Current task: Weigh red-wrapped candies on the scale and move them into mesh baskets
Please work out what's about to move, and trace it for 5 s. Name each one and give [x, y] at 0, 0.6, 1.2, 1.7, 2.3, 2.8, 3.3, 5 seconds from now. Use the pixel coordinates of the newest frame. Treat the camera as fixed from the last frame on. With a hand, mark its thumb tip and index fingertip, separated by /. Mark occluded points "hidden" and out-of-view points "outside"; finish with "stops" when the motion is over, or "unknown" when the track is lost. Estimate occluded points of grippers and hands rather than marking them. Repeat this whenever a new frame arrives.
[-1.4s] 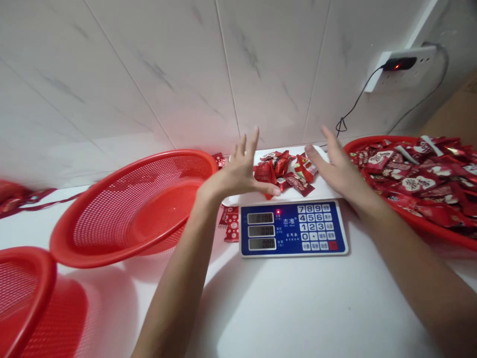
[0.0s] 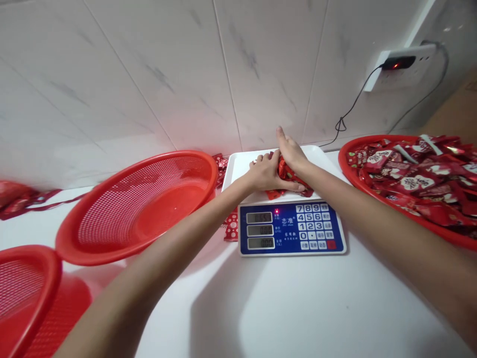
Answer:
bunch of red-wrapped candies: [289, 175] [288, 170] [246, 105] [169, 210] [155, 217] [155, 217] [155, 217] hidden
pair of small red candies: hidden hidden [273, 185] [275, 187] [281, 179] [285, 173] [282, 177] hidden
left hand: [305, 191]/[285, 154] [305, 193]/[296, 156] [262, 131]/[253, 96] [189, 205]/[188, 184] [293, 194]/[284, 176] [288, 191]/[284, 174] [290, 192]/[288, 174] [276, 118]/[270, 120]
right hand: [274, 120]/[268, 143] [306, 119]/[290, 129] [287, 147]/[287, 137] [256, 195]/[253, 182] [275, 188]/[270, 180] [281, 180]/[273, 176] [287, 181]/[280, 179] unknown

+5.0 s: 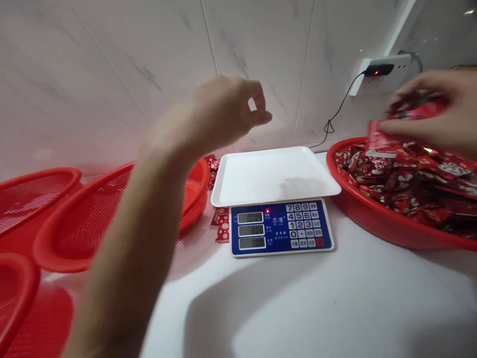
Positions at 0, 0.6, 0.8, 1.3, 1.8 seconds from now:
bunch of red-wrapped candies: hidden hidden hidden [385, 171] [346, 133]
left hand: [263, 121]/[258, 123] [227, 159]/[225, 155] [226, 159]/[224, 156] [226, 157]/[223, 156] [230, 160]/[225, 159]

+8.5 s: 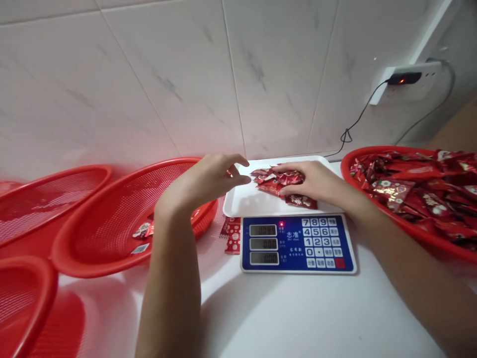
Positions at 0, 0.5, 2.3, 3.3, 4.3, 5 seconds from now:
red candy packet: hidden hidden hidden hidden [279, 168] [278, 151]
right hand: [279, 189]/[271, 169] [321, 173]/[325, 147] [381, 178]/[380, 177] [290, 158]/[289, 155] [274, 173]/[276, 168] [284, 151]/[282, 149]

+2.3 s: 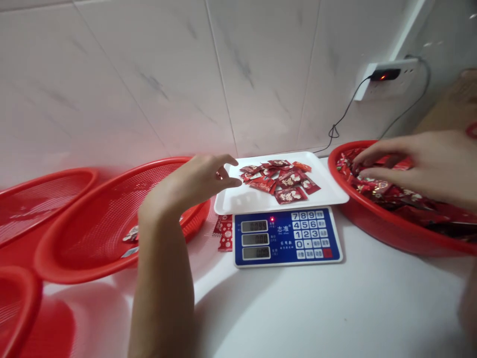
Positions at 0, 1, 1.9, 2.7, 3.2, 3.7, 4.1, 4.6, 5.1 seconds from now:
bunch of red-wrapped candies: [279, 179] [279, 179] [279, 179] [279, 179] [279, 179] [279, 179] [282, 179] [286, 176] [293, 177]
red candy packet: hidden hidden [269, 166] [267, 149] hidden hidden hidden hidden hidden
left hand: [239, 179]/[236, 167] [233, 173]/[237, 164] [238, 177]/[240, 163] [239, 178]/[242, 163] [237, 180]/[241, 165] [261, 196]/[254, 160] [281, 209]/[270, 152] [296, 207]/[288, 153] [303, 195]/[286, 182]
right hand: [363, 171]/[363, 170] [279, 155]/[278, 152] [265, 171]/[266, 166] [272, 149]/[271, 147] unknown

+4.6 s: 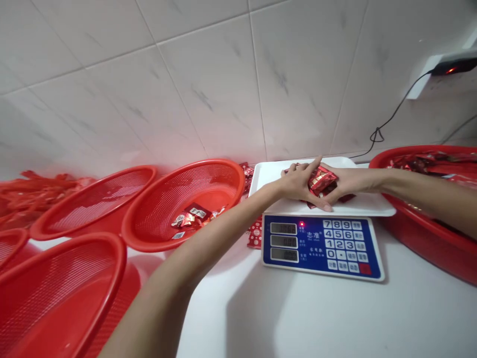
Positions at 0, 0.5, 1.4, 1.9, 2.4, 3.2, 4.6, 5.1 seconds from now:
bunch of red-wrapped candies: [319, 181] [327, 182] [269, 131] [216, 180] [221, 195] stops
small square red candy: hidden hidden [260, 190] [260, 190] [260, 190] [243, 164] hidden hidden
handful of red-wrapped candies: hidden hidden hidden hidden [471, 201] [325, 160] [321, 181] [321, 181]
left hand: [328, 214]/[321, 158] [336, 202]/[317, 187] [276, 129]/[273, 134] [227, 189]/[217, 186] [248, 162]/[243, 159] [242, 170]/[245, 160] [389, 242]/[396, 217] [298, 178]/[307, 166]
right hand: [319, 204]/[296, 170] [328, 153]/[320, 156] [460, 220]/[444, 176] [441, 214]/[432, 181] [441, 202]/[437, 201] [321, 169]/[317, 169] [462, 184]/[464, 185] [355, 163]/[337, 155]

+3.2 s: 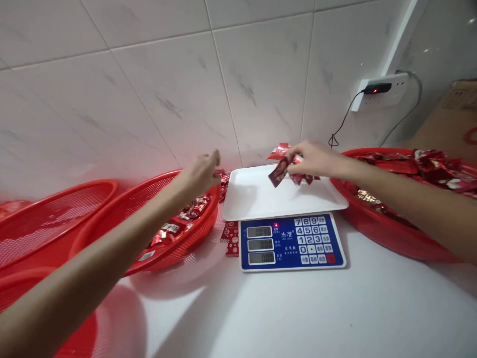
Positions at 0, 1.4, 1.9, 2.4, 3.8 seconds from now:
handful of red-wrapped candies: [291, 166] [289, 184] stops
red and gold candy: hidden hidden [267, 175] [257, 186] [256, 189]
dark red packet with gold lettering: hidden hidden hidden [377, 196] [309, 162]
left hand: [217, 179]/[219, 169] [343, 233]/[347, 211] [270, 184]/[277, 172] [255, 196]/[263, 183] [253, 195]/[261, 183]
right hand: [288, 174]/[286, 174] [392, 179]/[394, 179] [312, 168]/[300, 161] [371, 203]/[364, 186] [315, 153]/[307, 147]

